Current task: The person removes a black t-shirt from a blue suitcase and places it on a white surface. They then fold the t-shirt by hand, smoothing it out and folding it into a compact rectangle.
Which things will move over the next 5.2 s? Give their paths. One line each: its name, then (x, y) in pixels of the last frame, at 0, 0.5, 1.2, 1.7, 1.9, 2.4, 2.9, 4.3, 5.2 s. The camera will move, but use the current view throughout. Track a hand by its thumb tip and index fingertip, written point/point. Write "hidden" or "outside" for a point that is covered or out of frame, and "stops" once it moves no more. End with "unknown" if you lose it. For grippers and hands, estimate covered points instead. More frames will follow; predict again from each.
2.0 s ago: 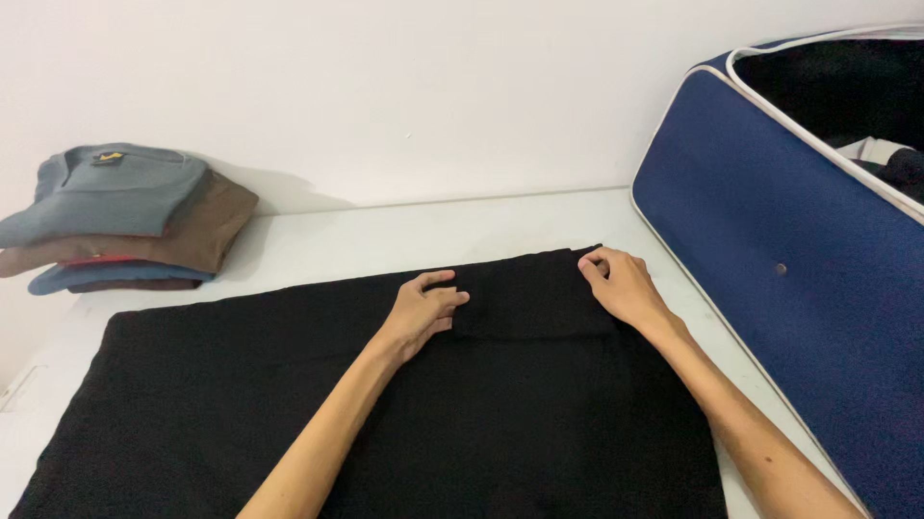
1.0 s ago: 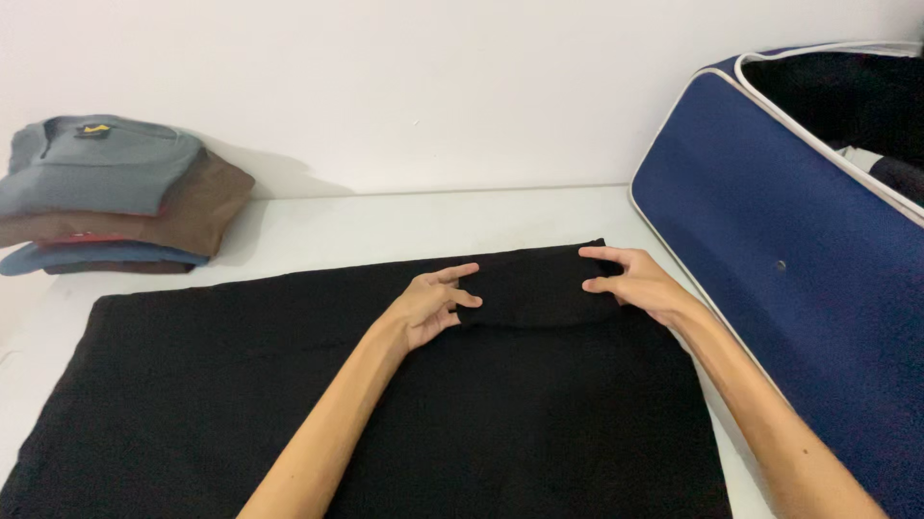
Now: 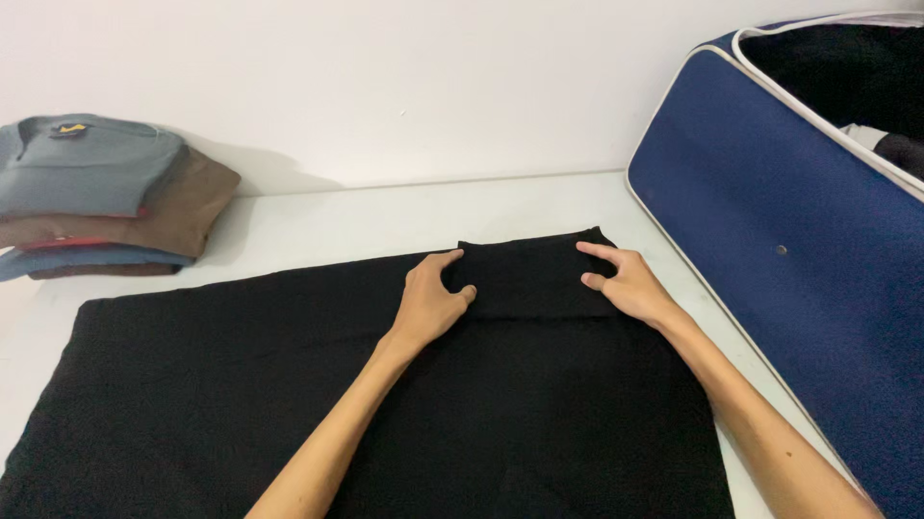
black t-shirt: (397, 408) (399, 403) (396, 413) (394, 410) (401, 411) (404, 411) (411, 405) (440, 402) (446, 396)
left hand: (473, 287)/(458, 247) (484, 307)/(483, 264) (508, 321)/(481, 264) (504, 320)/(479, 263) (507, 319)/(480, 262) (507, 320)/(484, 261) (490, 297)/(488, 264) (476, 286)/(463, 257) (539, 283)/(531, 246)
right hand: (583, 279)/(577, 245) (591, 267)/(585, 228) (501, 238)/(496, 216) (539, 283)/(545, 253) (561, 275)/(572, 245) (519, 278)/(524, 247) (558, 277)/(565, 243) (579, 273)/(596, 239) (573, 269)/(580, 240)

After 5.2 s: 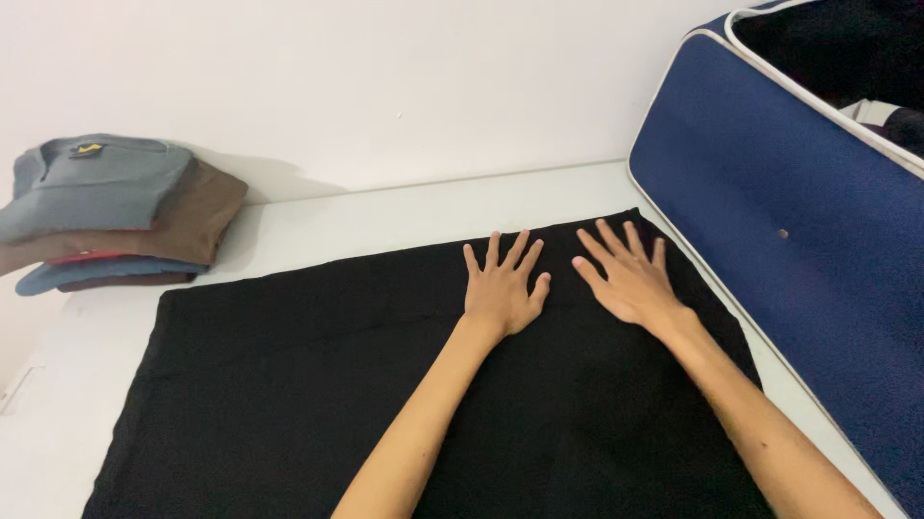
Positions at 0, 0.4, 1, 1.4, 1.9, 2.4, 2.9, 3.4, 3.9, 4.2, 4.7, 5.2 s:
black t-shirt: (455, 396) (453, 401) (438, 403) (437, 400) (416, 386) (394, 373) (401, 356) (402, 352) (380, 362) (386, 362) (385, 354) (379, 360)
left hand: (545, 279)/(535, 241) (506, 290)/(482, 254) (244, 318)/(209, 295) (247, 318)/(210, 294) (220, 319)/(168, 299) (188, 320)/(159, 313) (332, 302)/(293, 273) (353, 305)/(337, 284) (540, 406)/(507, 395) (523, 356)/(500, 364) (546, 418)/(506, 399) (524, 390)/(502, 387)
right hand: (580, 263)/(587, 232) (590, 263)/(602, 230) (583, 267)/(595, 234) (581, 266)/(592, 234) (547, 240)/(557, 208) (537, 210)/(547, 185) (547, 255)/(553, 217) (574, 245)/(571, 225) (583, 322)/(576, 324) (558, 343)/(581, 346) (603, 249)/(604, 246) (624, 276)/(617, 236)

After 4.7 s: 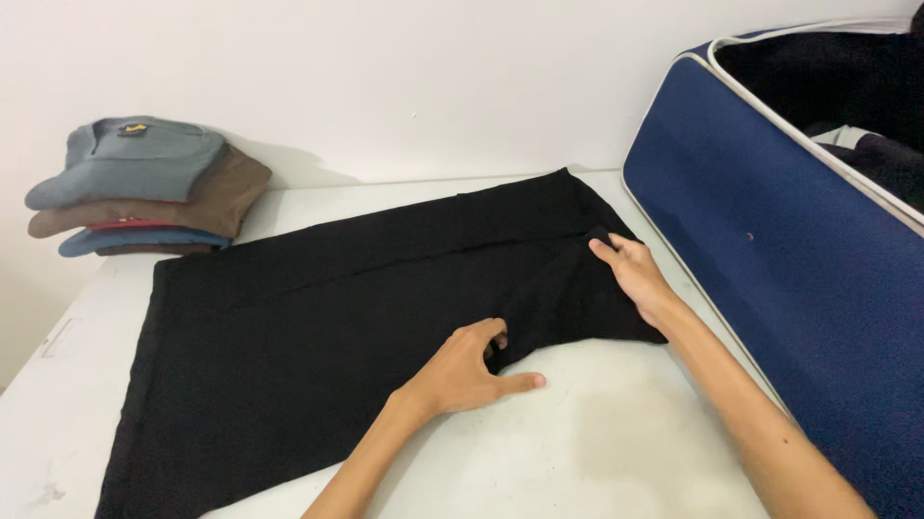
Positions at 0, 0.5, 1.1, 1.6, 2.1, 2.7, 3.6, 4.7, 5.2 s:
black t-shirt: (393, 326) (388, 327) (393, 319) (405, 321) (404, 315) (396, 313) (398, 334) (394, 313) (397, 300)
left hand: (532, 380)/(499, 365) (515, 356)/(496, 356) (527, 376)/(511, 366) (577, 323)/(581, 305) (591, 345)/(570, 275) (584, 344)/(566, 275) (294, 329)/(274, 301) (484, 390)/(486, 362) (327, 418)/(343, 387)
right hand: (593, 246)/(595, 246) (609, 266)/(606, 234) (639, 256)/(609, 235) (649, 275)/(643, 269) (666, 284)/(676, 275) (670, 295)/(673, 268) (525, 294)/(526, 262) (533, 353)/(535, 355) (546, 332)/(581, 339)

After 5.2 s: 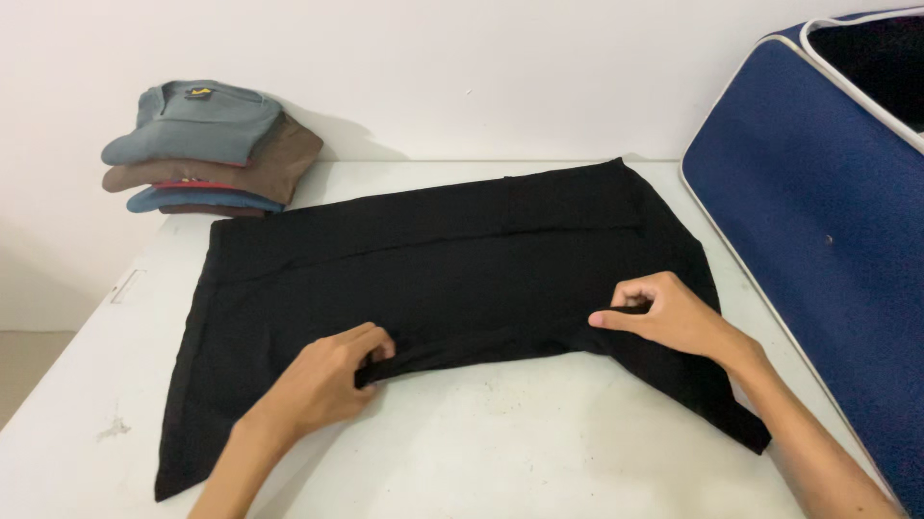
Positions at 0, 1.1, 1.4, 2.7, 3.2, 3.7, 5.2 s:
black t-shirt: (445, 280) (440, 276) (446, 268) (446, 271) (441, 269) (442, 261) (444, 252)
left hand: (372, 389)/(388, 360) (216, 275)/(223, 292) (216, 270)/(223, 283) (219, 274)/(210, 286) (220, 272)/(223, 291) (206, 274)/(213, 295) (213, 288)/(194, 299)
right hand: (595, 323)/(632, 333) (654, 302)/(660, 294) (612, 190)/(613, 175) (650, 238)/(661, 217) (651, 203)/(656, 194) (624, 197)/(638, 175) (647, 209)/(638, 186)

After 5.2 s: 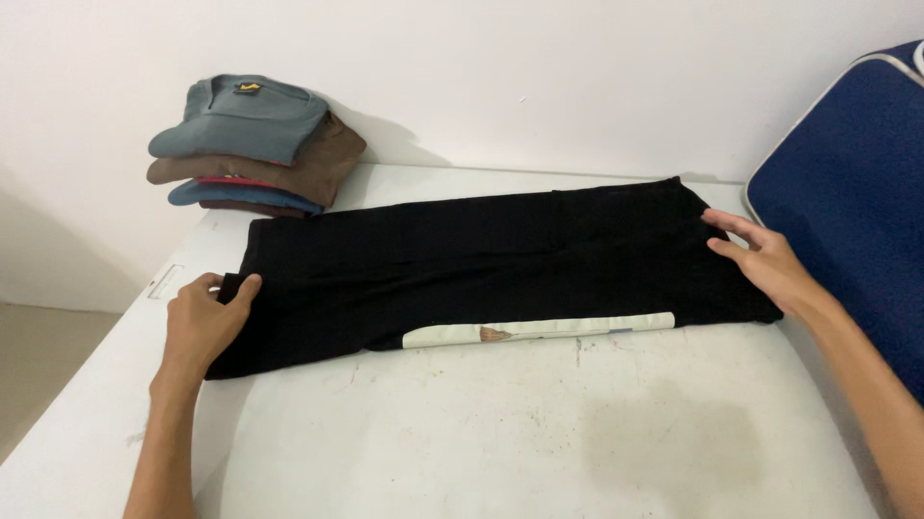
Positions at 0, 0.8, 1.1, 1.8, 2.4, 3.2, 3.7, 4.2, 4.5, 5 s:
black t-shirt: (491, 268) (488, 269) (502, 277) (521, 276) stops
left hand: (254, 284)/(233, 292) (260, 267)/(247, 278) (269, 262)/(265, 280) (275, 290)/(291, 281) (280, 297)/(287, 266) (285, 293)/(289, 271) (275, 288)/(275, 261) (378, 308)/(367, 274) (430, 337)/(410, 285) (392, 326)/(370, 286)
right hand: (711, 242)/(702, 217) (707, 266)/(715, 249) (719, 279)/(736, 268) (754, 294)/(744, 270) (753, 292)/(737, 269) (757, 312)/(741, 278) (740, 296)/(744, 269) (665, 291)/(666, 274) (521, 336)/(512, 299) (611, 326)/(604, 292)

